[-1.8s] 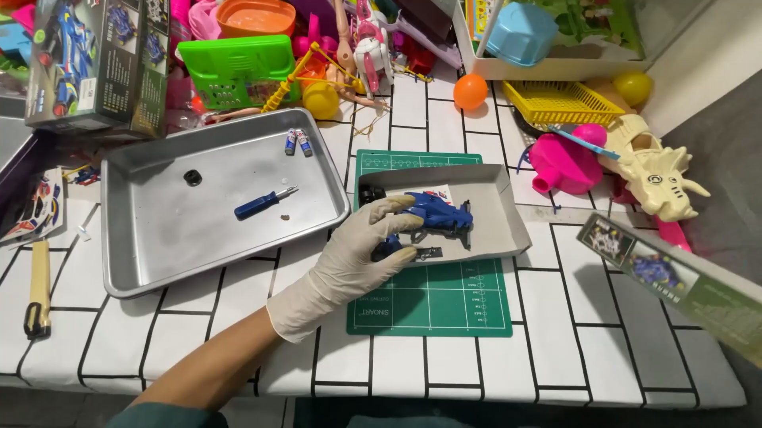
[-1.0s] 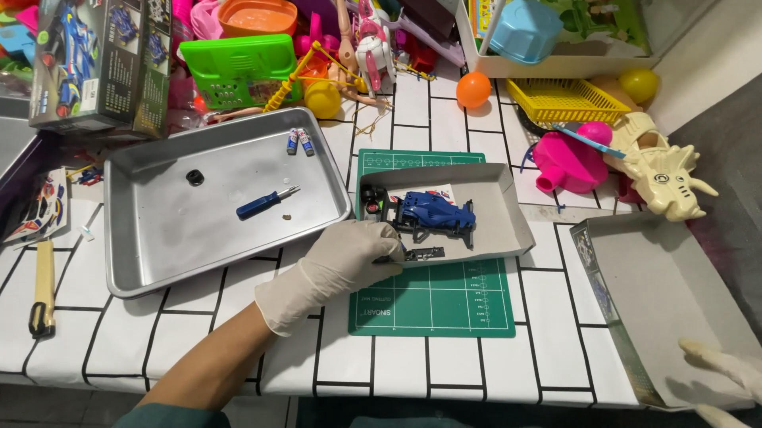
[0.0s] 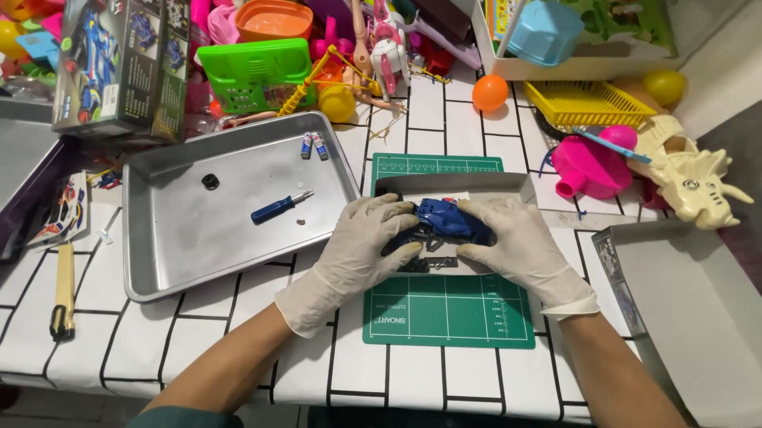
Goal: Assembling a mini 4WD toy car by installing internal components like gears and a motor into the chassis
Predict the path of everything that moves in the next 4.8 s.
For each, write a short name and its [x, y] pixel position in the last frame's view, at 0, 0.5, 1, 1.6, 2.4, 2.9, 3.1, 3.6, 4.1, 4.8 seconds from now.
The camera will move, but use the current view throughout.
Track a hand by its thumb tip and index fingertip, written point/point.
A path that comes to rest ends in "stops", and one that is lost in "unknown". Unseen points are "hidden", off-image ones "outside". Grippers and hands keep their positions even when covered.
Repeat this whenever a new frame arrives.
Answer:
plain cardboard box bottom: [455, 224] [458, 222] [457, 223] [453, 226] [456, 223] [454, 224] [458, 224] [461, 224] [461, 224] [400, 169]
blue car body shell: [452, 221] [455, 219] [459, 216] [491, 190] [493, 199] [494, 201] [498, 206] stops
left hand: [421, 247]/[418, 222] [423, 249]/[420, 220] [421, 245]/[416, 216] [417, 245]/[419, 223] [413, 257]/[421, 234] [408, 251]/[421, 227] [403, 232]/[403, 206] [393, 228]/[354, 235] [384, 231]/[365, 250] [305, 160]/[297, 153]
right hand: [460, 248]/[460, 203] [459, 243]/[463, 207] [467, 241]/[469, 197] [496, 206]/[503, 179] [507, 209]/[508, 186] [506, 214]/[507, 189] [508, 211]/[510, 189] [536, 205]/[530, 197] [531, 210]/[531, 213] [494, 177]/[497, 167]

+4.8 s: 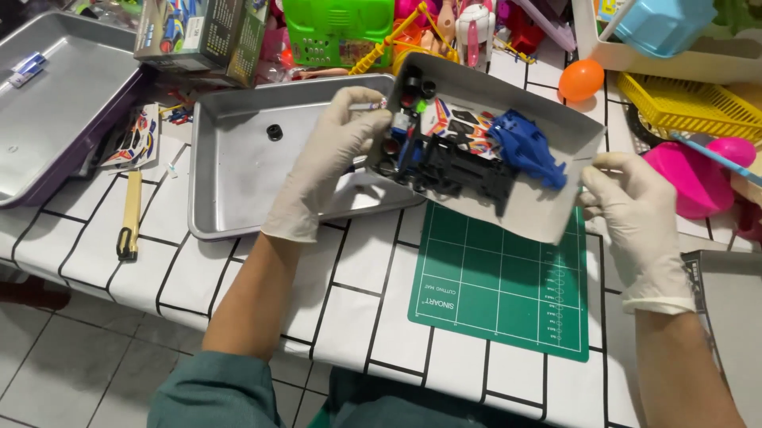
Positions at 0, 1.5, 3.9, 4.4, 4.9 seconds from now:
plain cardboard box bottom: [486, 145] [314, 102] outside outside [760, 320]
left hand: [391, 119]/[381, 111] [199, 49]/[204, 77] outside/[751, 257] [758, 321]/outside [549, 201]/[588, 174]
right hand: [586, 169]/[591, 159] [406, 147]/[414, 104] unknown

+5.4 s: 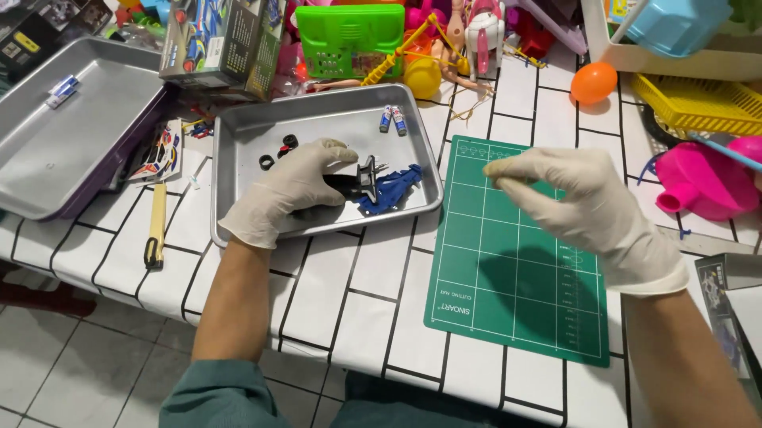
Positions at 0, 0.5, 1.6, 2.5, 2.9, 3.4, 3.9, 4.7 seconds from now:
black car chassis: [345, 183] [330, 126] [427, 157] [502, 250] stops
colorful sticker sheet: [338, 171] hidden [342, 168] [365, 196] [354, 199] stops
left hand: [334, 195]/[355, 158] [330, 145]/[340, 121] [364, 156]/[363, 127] [377, 195]/[386, 157] [294, 147]/[305, 133] [272, 150]/[296, 141] [268, 161]/[294, 148] [303, 154]/[315, 140]
right hand: [499, 189]/[489, 172] [515, 145]/[503, 131] [471, 149]/[461, 127] [520, 205]/[508, 199] [531, 181]/[513, 167] [549, 173]/[531, 148] [550, 172]/[532, 142] [549, 175]/[529, 148]

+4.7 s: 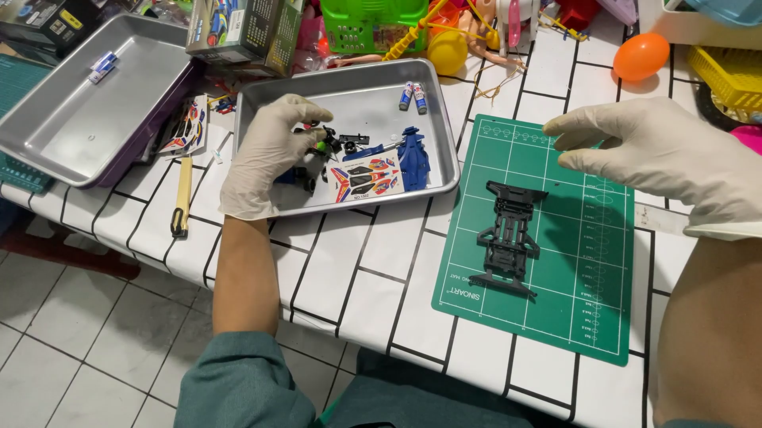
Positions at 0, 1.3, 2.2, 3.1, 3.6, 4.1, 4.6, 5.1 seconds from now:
small black wheel with axle: hidden hidden hidden hidden [407, 120] [546, 186] [540, 222] [537, 218]
left hand: [316, 134]/[327, 119] [331, 160]/[339, 153] [328, 158]/[331, 153] [329, 155]/[328, 152] [406, 136]/[401, 135] [546, 202]/[537, 197] [541, 236]/[556, 212] [537, 225]/[552, 206]
right hand: [566, 160]/[548, 131] [552, 164]/[533, 136] [551, 163]/[535, 133] [557, 161]/[540, 132] [503, 177]/[486, 143] [558, 202]/[569, 188] [584, 242]/[571, 224] [563, 248]/[555, 233]

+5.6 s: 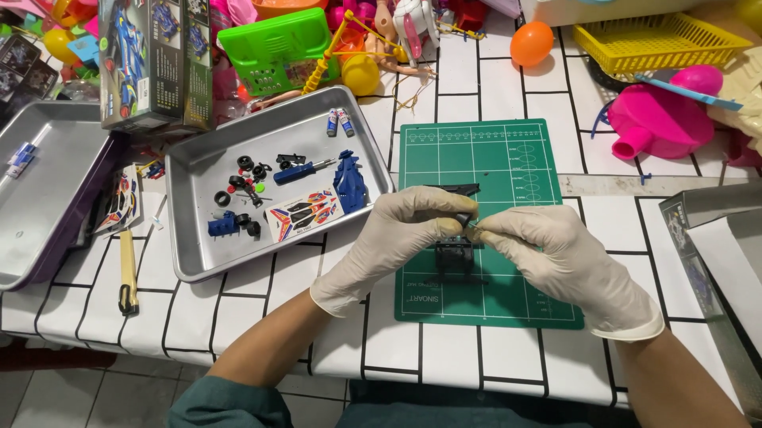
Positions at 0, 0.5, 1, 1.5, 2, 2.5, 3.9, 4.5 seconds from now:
small black wheel with axle: [462, 220] [463, 226] [461, 230] [460, 227] [462, 228] [458, 225] [467, 198] [481, 192]
left hand: [470, 229]/[472, 203] [469, 232]/[473, 211] [465, 235]/[467, 215] [460, 232]/[462, 210] [468, 238]/[472, 214] [460, 233]/[463, 213] [195, 194]/[231, 166] [373, 186]/[366, 171]
right hand: [488, 226]/[473, 230] [483, 239]/[464, 249] [479, 240]/[460, 246] [477, 231]/[467, 234] [479, 227]/[470, 235] [479, 230]/[469, 235] [480, 205]/[478, 201] [491, 205]/[483, 192]

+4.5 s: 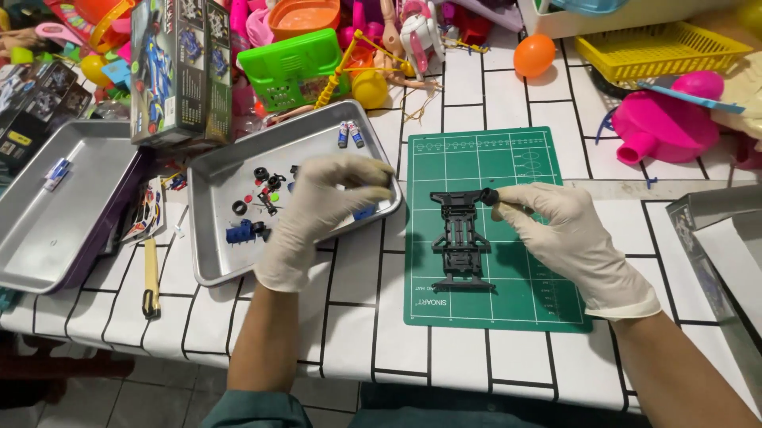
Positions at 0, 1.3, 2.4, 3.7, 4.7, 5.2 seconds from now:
small black wheel with axle: [489, 196] [473, 233] [471, 236] [474, 242] [471, 245] [469, 249]
black rubber tire: hidden [467, 232] [467, 236] [471, 242] [468, 245] [466, 249]
left hand: [385, 191]/[377, 177] [472, 246]/[472, 218] [471, 249]/[473, 225] [474, 245]/[481, 226] [464, 241]/[477, 230] [467, 249]/[476, 235]
right hand: [499, 208]/[491, 196] [488, 235]/[479, 240] [486, 236]/[482, 246] [486, 240]/[475, 247] [482, 245]/[476, 252] [479, 254]/[479, 252]

